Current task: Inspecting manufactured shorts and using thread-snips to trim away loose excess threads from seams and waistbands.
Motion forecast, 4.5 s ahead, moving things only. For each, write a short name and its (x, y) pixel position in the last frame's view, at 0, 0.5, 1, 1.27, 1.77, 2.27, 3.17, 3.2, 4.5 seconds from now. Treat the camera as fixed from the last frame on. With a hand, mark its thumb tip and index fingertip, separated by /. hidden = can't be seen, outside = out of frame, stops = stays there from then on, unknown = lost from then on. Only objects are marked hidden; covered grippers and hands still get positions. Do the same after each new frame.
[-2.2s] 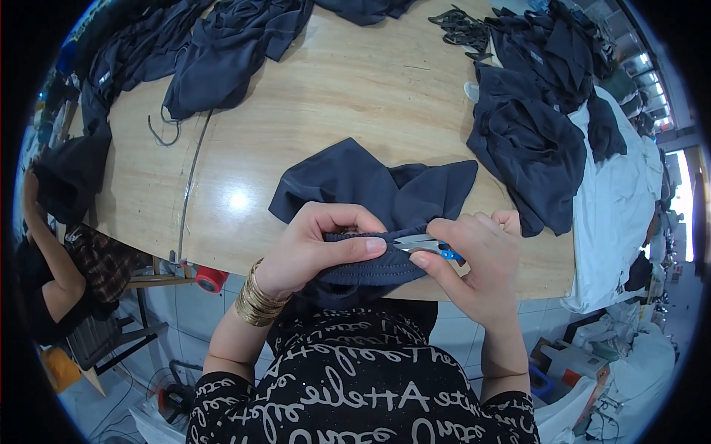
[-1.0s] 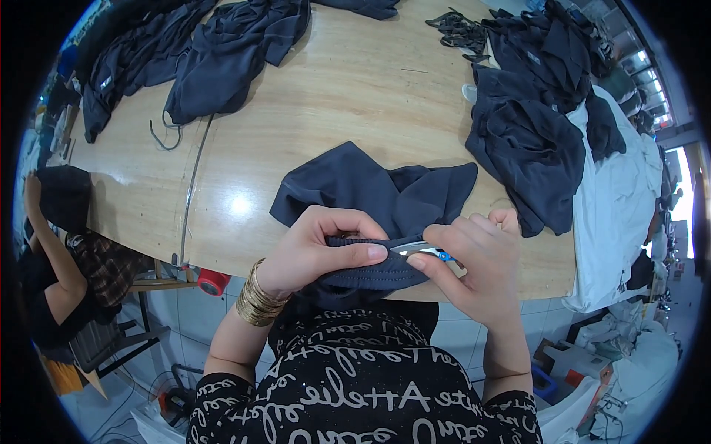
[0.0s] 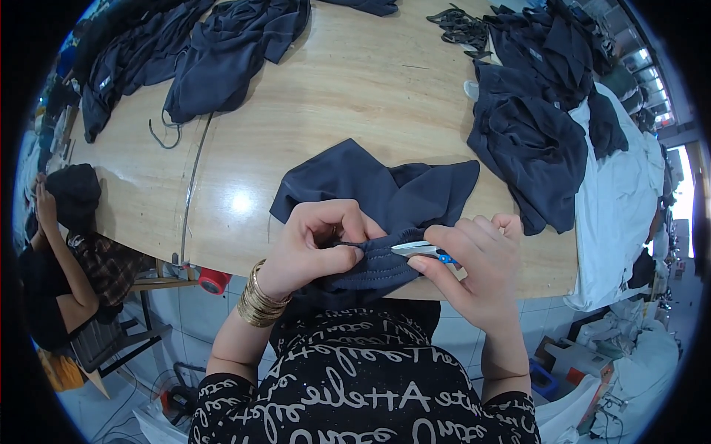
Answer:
dark gray shorts: (375, 211) (368, 214) (344, 237) (342, 238) (358, 224) (356, 218) (353, 217) (356, 214) (333, 226)
blue-handled thread snips: (433, 252) (440, 249) (419, 253) (403, 227) (364, 211) (352, 206) (347, 205) (349, 204) (391, 252)
left hand: (359, 252)/(351, 252) (355, 252)/(347, 252) (346, 229)/(345, 224) (342, 231)/(347, 224) (251, 232)/(247, 224) (234, 229)/(233, 225) (235, 228)/(232, 224) (235, 228)/(233, 224) (318, 245)/(315, 200)
right hand: (415, 259)/(433, 243) (410, 263)/(433, 237) (379, 275)/(386, 211) (384, 234)/(373, 200) (356, 215)/(354, 188) (344, 205)/(339, 181) (341, 204)/(336, 181) (342, 204)/(338, 180) (356, 251)/(360, 212)

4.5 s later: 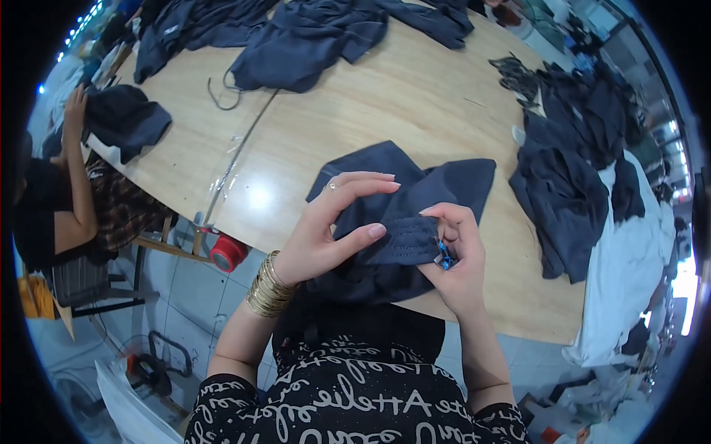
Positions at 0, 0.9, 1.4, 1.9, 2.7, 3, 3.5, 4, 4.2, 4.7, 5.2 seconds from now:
dark gray shorts: (394, 220) (418, 230) (420, 230) (419, 225) (421, 221) stops
blue-handled thread snips: (444, 255) (483, 287) (465, 275) (466, 286) (467, 283) (466, 284) (469, 284) (483, 282) (469, 287) (464, 287) (463, 287)
left hand: (382, 231)/(390, 187) (421, 276)/(412, 267) (425, 278)/(425, 267) (420, 273)/(421, 259) (421, 281)/(421, 265) (421, 285)/(424, 271) (420, 285)/(428, 269) (420, 286)/(428, 270) (419, 283)/(426, 267) (422, 287)/(428, 271) (421, 287)/(425, 274)
right hand: (409, 250)/(426, 211) (444, 290)/(471, 259) (440, 270)/(440, 271) (444, 293)/(464, 266) (455, 290)/(472, 272) (462, 293)/(475, 275) (461, 291)/(472, 276) (462, 297)/(468, 280) (453, 296)/(465, 279) stops

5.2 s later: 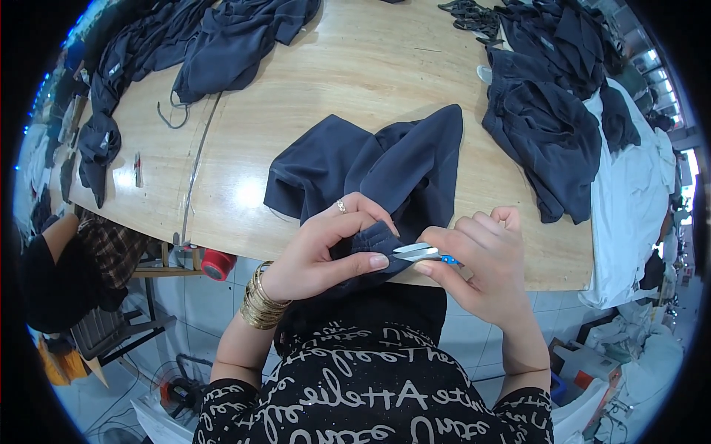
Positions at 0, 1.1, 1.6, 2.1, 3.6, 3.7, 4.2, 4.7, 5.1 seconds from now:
dark gray shorts: (369, 186) (366, 200) (366, 202) (377, 191) (405, 188) (405, 189) (404, 192) (401, 191) (414, 202)
blue-handled thread snips: (433, 254) (441, 259) (424, 230) (539, 175) (462, 267) (455, 267) (530, 253) (518, 244) (540, 185)
left hand: (383, 264)/(387, 246) (376, 249)/(383, 246) (380, 247)/(384, 225) (260, 193)/(281, 190) (426, 216)/(420, 221) (427, 212)/(419, 220) (427, 207)/(419, 218) (431, 204)/(421, 215) (364, 193)/(386, 173)
right hand: (421, 264)/(431, 243) (396, 262)/(408, 223) (393, 249)/(391, 212) (518, 162)/(517, 169) (443, 251)/(440, 226) (443, 247)/(437, 228) (478, 245)/(487, 239) (485, 241)/(487, 240) (506, 183)/(509, 183)

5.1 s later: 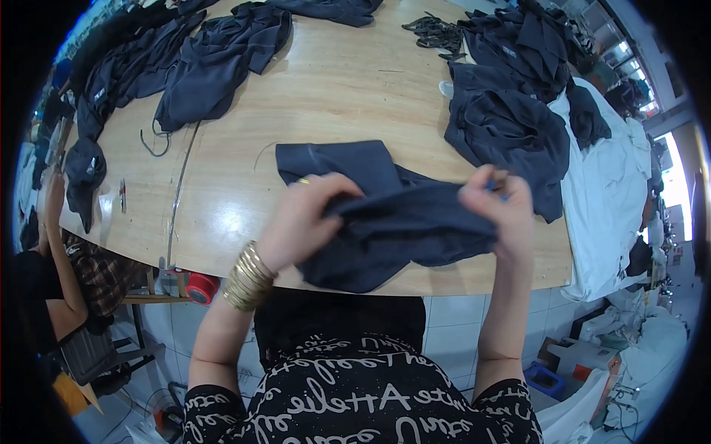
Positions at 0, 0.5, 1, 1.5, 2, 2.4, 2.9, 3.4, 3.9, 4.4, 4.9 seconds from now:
dark gray shorts: (378, 216) (383, 198) (388, 200) (371, 209) (389, 203) (391, 203) (396, 207) (395, 212) (371, 205) (336, 197) (345, 180)
blue-handled thread snips: (495, 189) (529, 175) (533, 186) (426, 206) (513, 187) (518, 200) (519, 204) (512, 199) (434, 215) (414, 181) (503, 261)
left hand: (334, 211)/(352, 192) (258, 179)/(278, 173) (261, 179)/(276, 174) (334, 195)/(353, 185) (290, 200)/(305, 178) (286, 199)/(299, 174) (284, 201)/(294, 180) (299, 210)/(312, 187) (303, 219)/(300, 182) (377, 230)/(392, 206) (301, 169)/(303, 119)
right hand: (462, 190)/(466, 190) (515, 164)/(505, 161) (511, 181)/(512, 185) (392, 224)/(390, 188) (496, 179)/(482, 172) (505, 192)/(489, 182) (504, 198)/(492, 185) (500, 189)/(487, 182) (416, 217)/(437, 209) (416, 168)/(379, 149) (496, 290)/(490, 259)

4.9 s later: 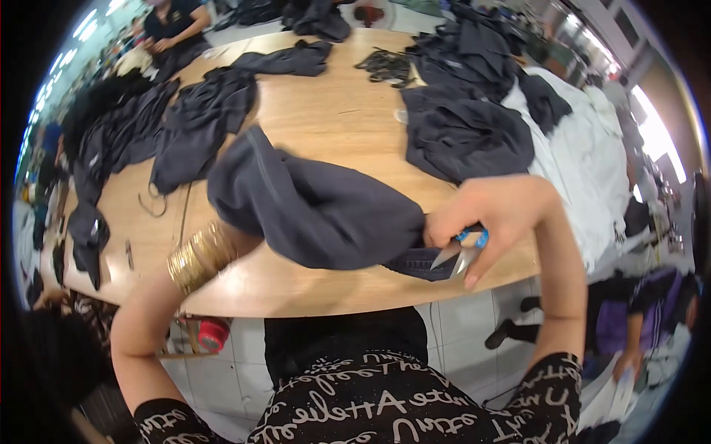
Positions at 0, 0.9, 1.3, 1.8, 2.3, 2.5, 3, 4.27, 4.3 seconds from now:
dark gray shorts: (317, 209) (331, 233) (341, 211) (328, 205) (293, 135) (326, 154) (287, 72) (345, 104) (346, 105)
blue-handled thread snips: (464, 246) (562, 169) (524, 158) (519, 137) (505, 112) hidden hidden (494, 137) (481, 152)
left hand: (284, 209)/(279, 167) (222, 222)/(221, 201) (223, 234)/(215, 216) (203, 187)/(201, 158) (129, 96)/(150, 65) (178, 112)/(194, 96) (191, 81)/(199, 57) (235, 131)/(240, 114) (234, 150)/(240, 133)
right hand: (466, 273)/(452, 247) (508, 213)/(530, 177) (479, 185)/(500, 163) (469, 160)/(497, 140) (459, 130)/(475, 117) (472, 89)/(464, 78) (485, 77)/(497, 74) (505, 130)/(494, 114) (487, 143)/(473, 128)

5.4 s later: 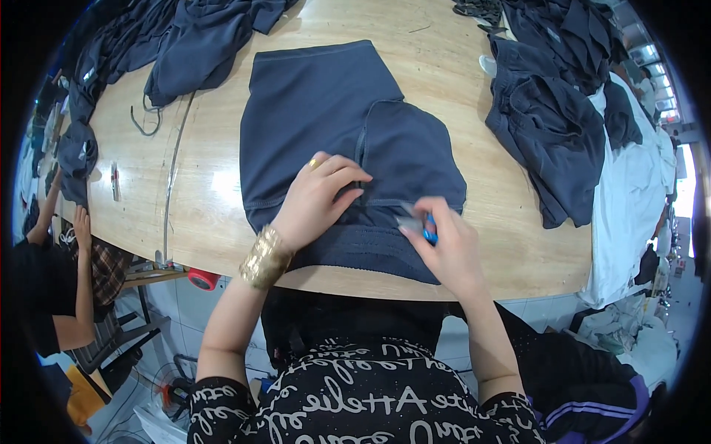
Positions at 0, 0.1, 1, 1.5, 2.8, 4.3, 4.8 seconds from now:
dark gray shorts: (344, 164) (347, 166) (347, 168) (342, 165) (386, 179) (398, 193) (399, 192)
blue-handled thread snips: (422, 225) (413, 204) (398, 194) (445, 174) (478, 226) (479, 251) (479, 251)
left hand: (355, 193)/(364, 178) (364, 195)/(372, 180) (368, 187)/(366, 183) (329, 168)/(331, 171) (433, 235)/(432, 208) (450, 250)/(439, 234) (443, 245)/(442, 227)
right hand: (410, 229)/(416, 210) (401, 213)/(415, 191) (387, 198)/(406, 192) (431, 175)/(439, 172) (456, 218)/(456, 222) (464, 256)/(468, 234) (467, 252)/(479, 233)

